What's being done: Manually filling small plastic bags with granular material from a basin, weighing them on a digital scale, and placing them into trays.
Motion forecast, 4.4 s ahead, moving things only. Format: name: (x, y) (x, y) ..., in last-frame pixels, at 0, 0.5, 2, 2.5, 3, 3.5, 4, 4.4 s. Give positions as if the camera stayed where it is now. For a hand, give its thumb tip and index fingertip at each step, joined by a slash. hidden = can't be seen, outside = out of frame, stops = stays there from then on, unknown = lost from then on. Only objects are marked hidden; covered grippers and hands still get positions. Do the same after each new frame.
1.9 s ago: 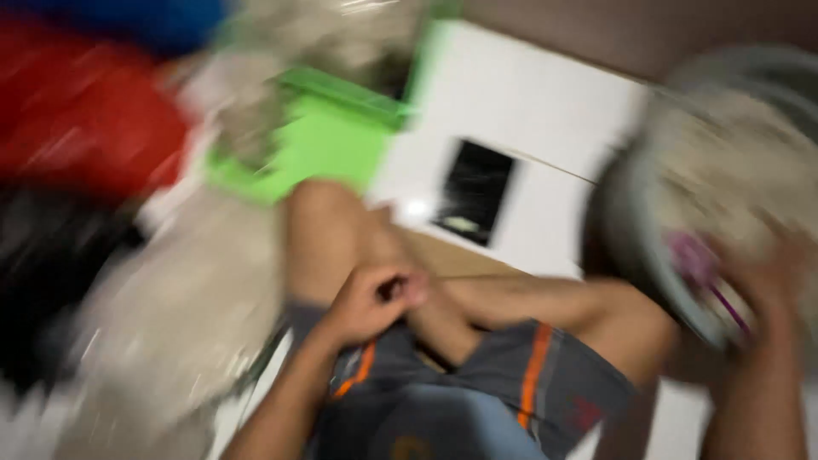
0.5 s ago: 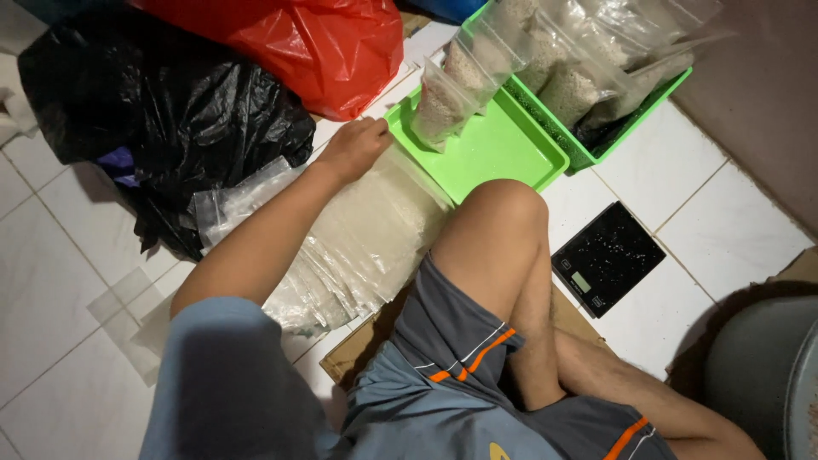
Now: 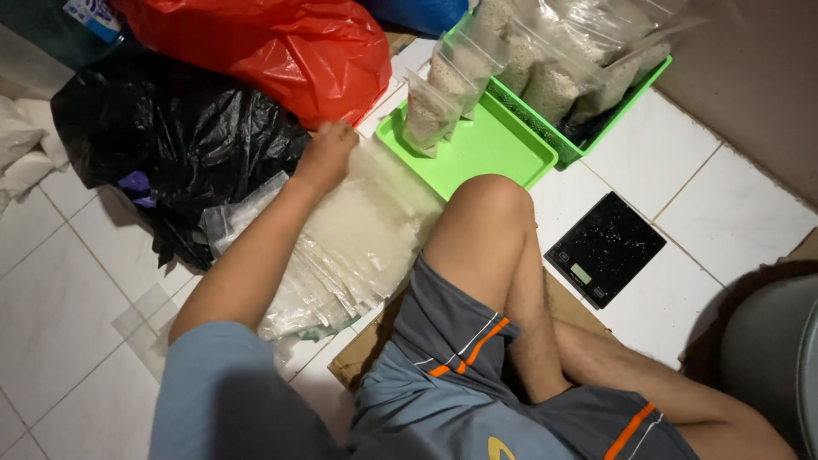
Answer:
clear plastic zip bag: (377, 189) (360, 154) (666, 287) (654, 292) (643, 286) (632, 291) (636, 326) (639, 309)
left hand: (344, 153)/(354, 144) (330, 143)/(333, 141) (601, 283)/(610, 269) (705, 343)/(651, 222) (693, 333)/(644, 214) (668, 355)/(652, 222) (656, 407)/(707, 271) (638, 373)/(650, 314)

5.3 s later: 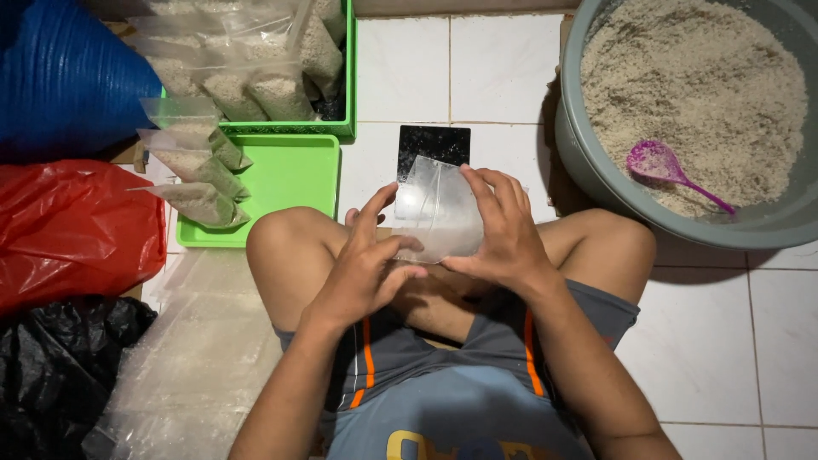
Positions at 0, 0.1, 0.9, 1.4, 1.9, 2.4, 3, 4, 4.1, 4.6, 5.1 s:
clear plastic zip bag: (436, 212) (437, 212) (445, 246) (449, 226) (434, 213) (526, 156) (652, 107) (658, 110) (669, 115) (688, 116) (678, 120)
purple plastic scoop: (671, 172) (671, 172) (671, 172) (671, 172) (671, 172) (671, 170) (664, 159) (714, 157) (744, 147) (785, 115) (753, 103)
left hand: (427, 269)/(416, 251) (424, 263)/(413, 254) (453, 296)/(443, 187) (455, 266)/(450, 182) (442, 249)/(421, 177) (541, 202)/(527, 94) (654, 144)/(656, 49) (659, 153)/(654, 48) (672, 158)/(666, 51) (686, 169)/(681, 51) (674, 172)/(671, 56)
right hand: (446, 260)/(464, 169) (443, 260)/(462, 170) (448, 301)/(467, 181) (482, 243)/(491, 173) (455, 202)/(467, 176) (701, 173)/(713, 166) (674, 176)/(672, 183) (732, 183)/(724, 185) (764, 172)/(757, 169) (804, 149)/(795, 147) (779, 143)/(785, 150)

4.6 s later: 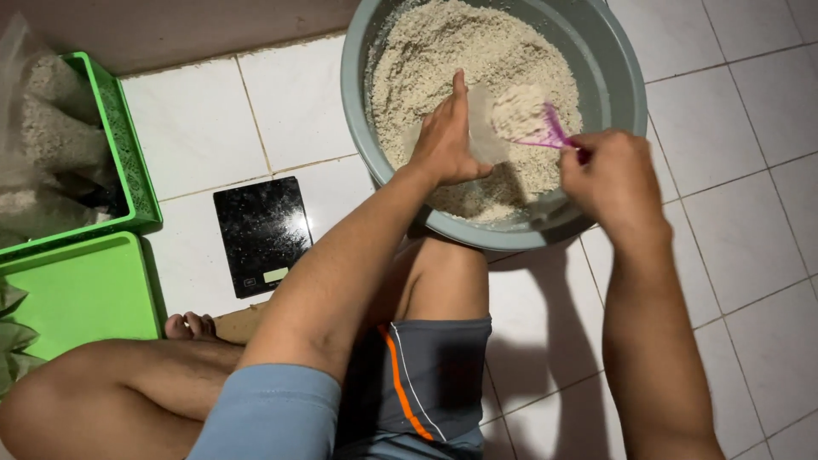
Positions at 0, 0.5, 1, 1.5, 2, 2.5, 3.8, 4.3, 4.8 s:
clear plastic zip bag: (482, 130) (475, 136) (461, 139) (458, 137) (460, 139) stops
purple plastic scoop: (543, 129) (513, 126) (510, 160) (475, 160) (541, 122) (470, 132) (483, 180) (541, 133) (532, 127)
left hand: (497, 178)/(455, 71) (488, 183)/(448, 77) (469, 182)/(437, 87) (467, 178)/(432, 87) (474, 185)/(428, 81) (475, 187)/(430, 80) (476, 185)/(439, 82) stops
right hand: (568, 156)/(564, 151) (546, 157)/(554, 159) (532, 167)/(537, 169) (487, 168)/(486, 165) (569, 147)/(565, 136) (500, 173)/(502, 166) (505, 185)/(497, 183) (571, 166)/(568, 150) (567, 167)/(564, 164)

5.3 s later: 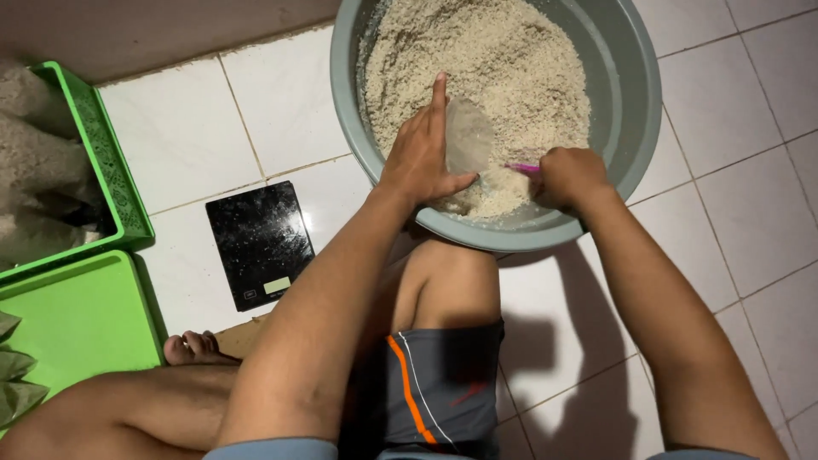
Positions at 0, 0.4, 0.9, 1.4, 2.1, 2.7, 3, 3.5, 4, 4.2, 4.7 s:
purple plastic scoop: (523, 169) (502, 194) (552, 120) (525, 119) (485, 192) (536, 130) (480, 137) (503, 179) (497, 151) (495, 141) (514, 136)
right hand: (540, 187)/(554, 186) (530, 194)/(526, 198) (584, 157)/(586, 144) (571, 162)/(570, 144) (510, 193)/(502, 190) (564, 161)/(562, 149) (510, 176)/(509, 176) (535, 179)/(540, 176) (480, 163)/(484, 164) (517, 153)/(512, 153) (543, 165)/(538, 159)

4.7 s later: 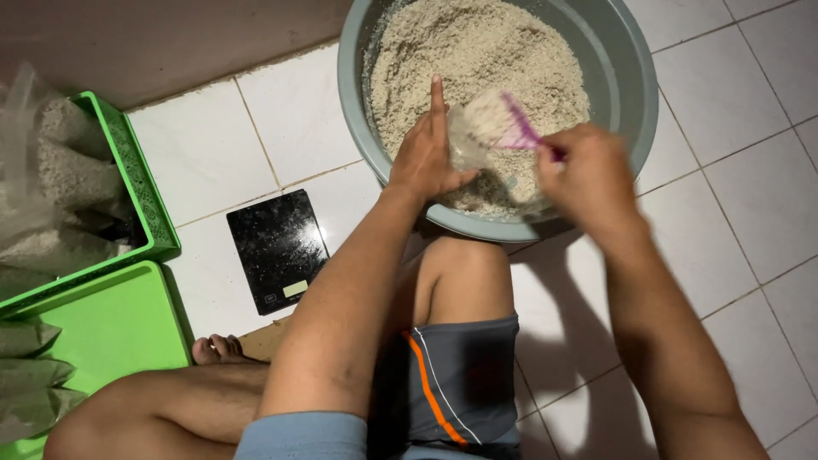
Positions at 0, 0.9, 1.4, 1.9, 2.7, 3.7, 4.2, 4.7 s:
clear plastic zip bag: (468, 143) (465, 141) (465, 137) (461, 141) (478, 150) (476, 148) (484, 141) (486, 136)
purple plastic scoop: (514, 126) (507, 134) (504, 138) (515, 128) (489, 180) (483, 183) stops
left hand: (481, 182)/(435, 79) (480, 175)/(435, 79) (478, 172)/(434, 79) (483, 176)/(435, 80) (471, 182)/(466, 113) (424, 130)/(444, 85) (432, 128)/(446, 73) (448, 124)/(466, 75)
right hand: (543, 153)/(539, 148) (485, 151)/(485, 149) (530, 146)/(527, 145) (547, 154)/(544, 141) (496, 183)/(508, 149) (512, 143)/(512, 138) (524, 131)/(524, 127) (530, 126)/(527, 124)

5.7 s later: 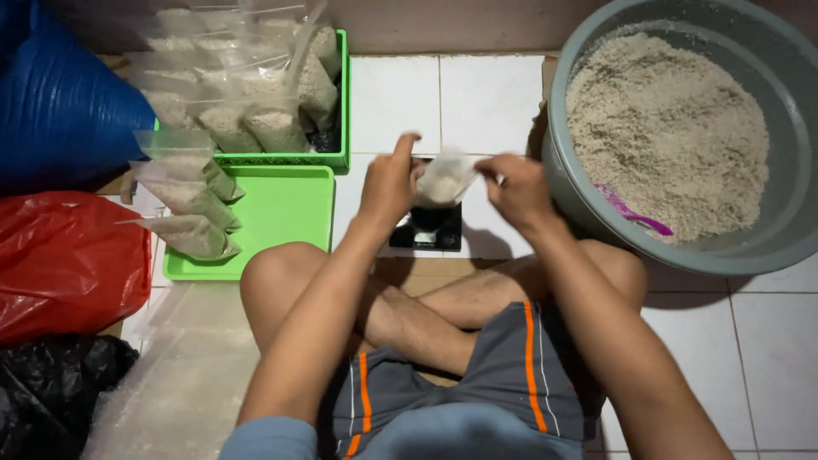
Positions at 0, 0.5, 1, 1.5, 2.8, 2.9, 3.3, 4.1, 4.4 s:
purple plastic scoop: (626, 212) (626, 212) (626, 212) (626, 212) (610, 197) (619, 189) (613, 187) (649, 184) (680, 177)
left hand: (419, 170)/(420, 140) (417, 197)/(411, 169) (411, 197)/(410, 176) (449, 212)/(438, 175) (462, 198)/(435, 188) (469, 199)/(427, 176) (469, 178)/(409, 166) (462, 188)/(408, 177) (464, 190)/(406, 179)
right hand: (485, 173)/(474, 169) (470, 199)/(474, 174) (469, 196)/(471, 184) (661, 159)/(670, 149) (631, 208)/(630, 218) (636, 197)/(644, 209) (633, 195)/(642, 209) (668, 195)/(669, 210) (698, 196)/(702, 212)

